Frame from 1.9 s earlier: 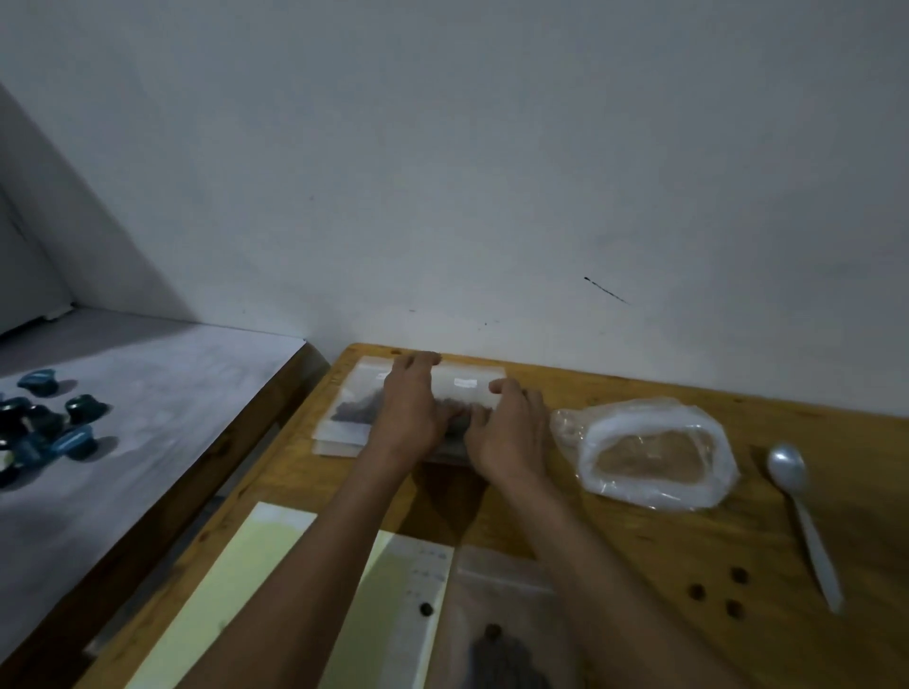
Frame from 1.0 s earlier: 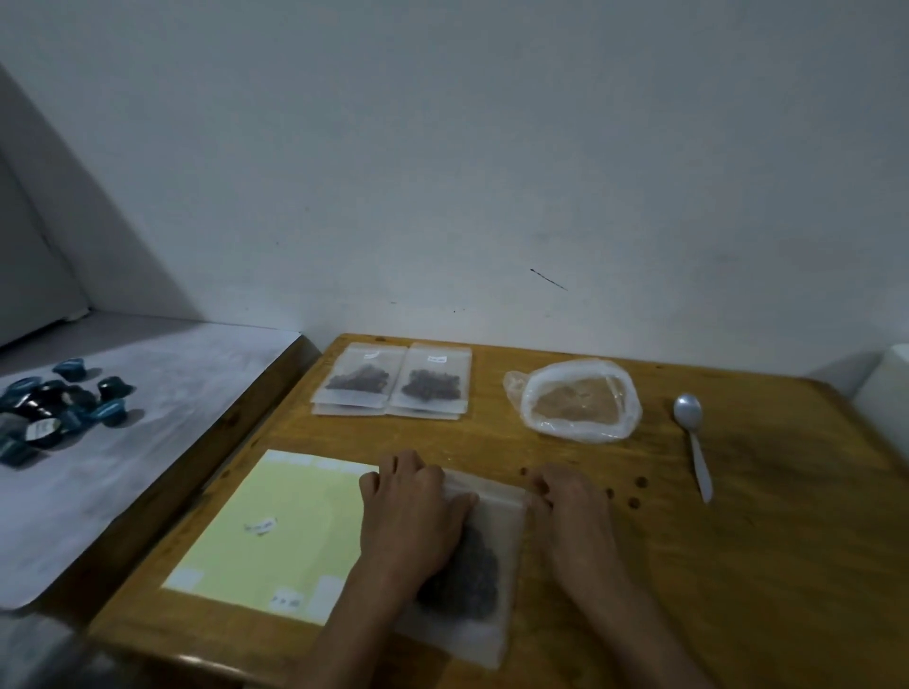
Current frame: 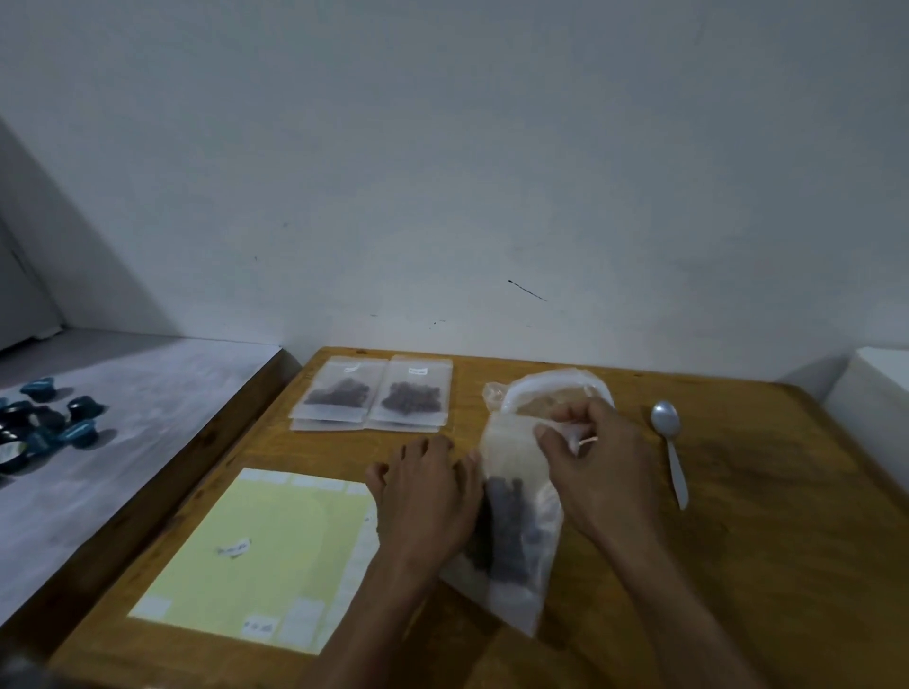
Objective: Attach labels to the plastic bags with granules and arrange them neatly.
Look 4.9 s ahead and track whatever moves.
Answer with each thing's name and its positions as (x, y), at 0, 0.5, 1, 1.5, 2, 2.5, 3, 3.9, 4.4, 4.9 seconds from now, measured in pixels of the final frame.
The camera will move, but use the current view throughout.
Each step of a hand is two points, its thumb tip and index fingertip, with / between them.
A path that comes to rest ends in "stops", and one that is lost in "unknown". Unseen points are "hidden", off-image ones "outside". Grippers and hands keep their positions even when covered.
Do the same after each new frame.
clear zip bag of dark granules: (508, 523) (444, 460) (130, 520) (90, 553) (142, 543) (275, 506) (326, 468) (342, 380) (349, 391) (349, 389)
small white sticker label: (233, 548) (233, 548) (225, 530) (216, 511) (207, 490) (258, 453) (321, 429) (348, 345) (351, 366) (348, 363)
left hand: (470, 445)/(459, 445) (394, 387)/(408, 401) outside/(51, 461) outside/(16, 488) (37, 480)/(87, 486) (233, 433)/(262, 444) (318, 430)/(303, 407) (336, 372)/(314, 345) (340, 377)/(326, 366) (345, 367)/(328, 358)
right hand: (540, 422)/(551, 412) (465, 376)/(475, 351) (256, 475)/(269, 489) (221, 541)/(260, 521) (194, 481)/(217, 498) (256, 441)/(273, 457) (320, 414)/(330, 420) (345, 361)/(370, 343) (354, 371)/(366, 370) (358, 369)/(373, 356)

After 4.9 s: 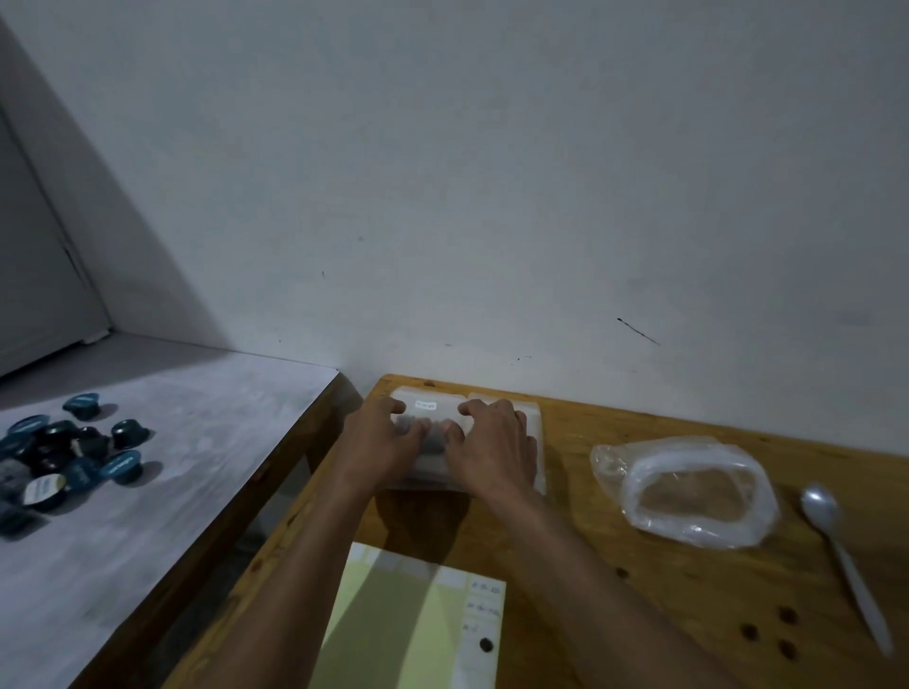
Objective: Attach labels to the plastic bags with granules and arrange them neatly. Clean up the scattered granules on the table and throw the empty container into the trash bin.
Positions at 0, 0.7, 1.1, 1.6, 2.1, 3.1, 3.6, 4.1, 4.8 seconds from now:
left hand: (430, 415)/(405, 399) (654, 588)/(618, 531) (450, 665)/(422, 618) (412, 648)/(404, 614) (421, 642)/(404, 605) (618, 615)/(586, 561) (621, 620)/(587, 560) (624, 625)/(587, 562) (726, 625)/(683, 563)
right hand: (444, 419)/(458, 401) (813, 607)/(794, 582) (594, 615)/(583, 598) (468, 643)/(479, 646) (529, 532)/(533, 540) (637, 566)/(635, 573) (728, 601)/(709, 594) (688, 638)/(693, 650) (806, 607)/(793, 609)

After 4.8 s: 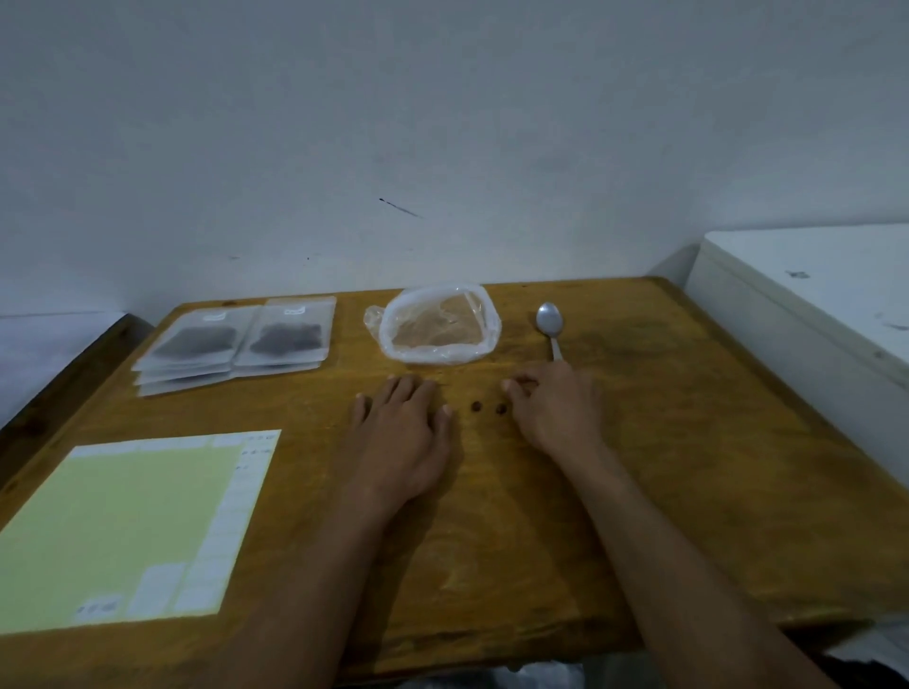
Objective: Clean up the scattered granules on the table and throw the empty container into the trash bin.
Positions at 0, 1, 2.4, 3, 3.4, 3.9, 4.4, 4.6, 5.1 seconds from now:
dark loose granule: (500, 409) (546, 393) hidden hidden hidden hidden hidden hidden hidden
left hand: (449, 401)/(432, 375) (447, 405)/(430, 375) (449, 407)/(431, 378) (728, 466)/(696, 418) outside outside (892, 550)/(867, 495) (715, 505)/(724, 462) (427, 346)/(387, 303)
right hand: (508, 375)/(506, 382) (542, 367)/(523, 365) (489, 386)/(494, 395) (898, 427)/(888, 466) outside outside outside (788, 481)/(812, 450) (486, 347)/(498, 313)

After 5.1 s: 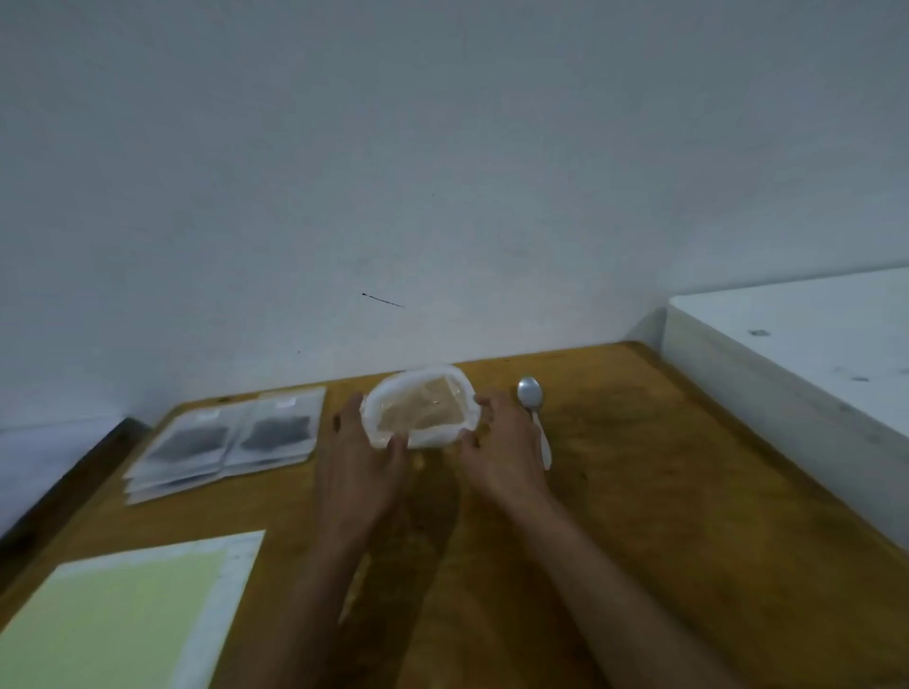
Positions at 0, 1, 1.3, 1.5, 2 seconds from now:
empty clear plastic container: (420, 406) outside outside outside outside
left hand: (405, 433)/(367, 394) (886, 476)/(857, 442) outside outside outside
right hand: (463, 429)/(473, 395) outside outside outside outside

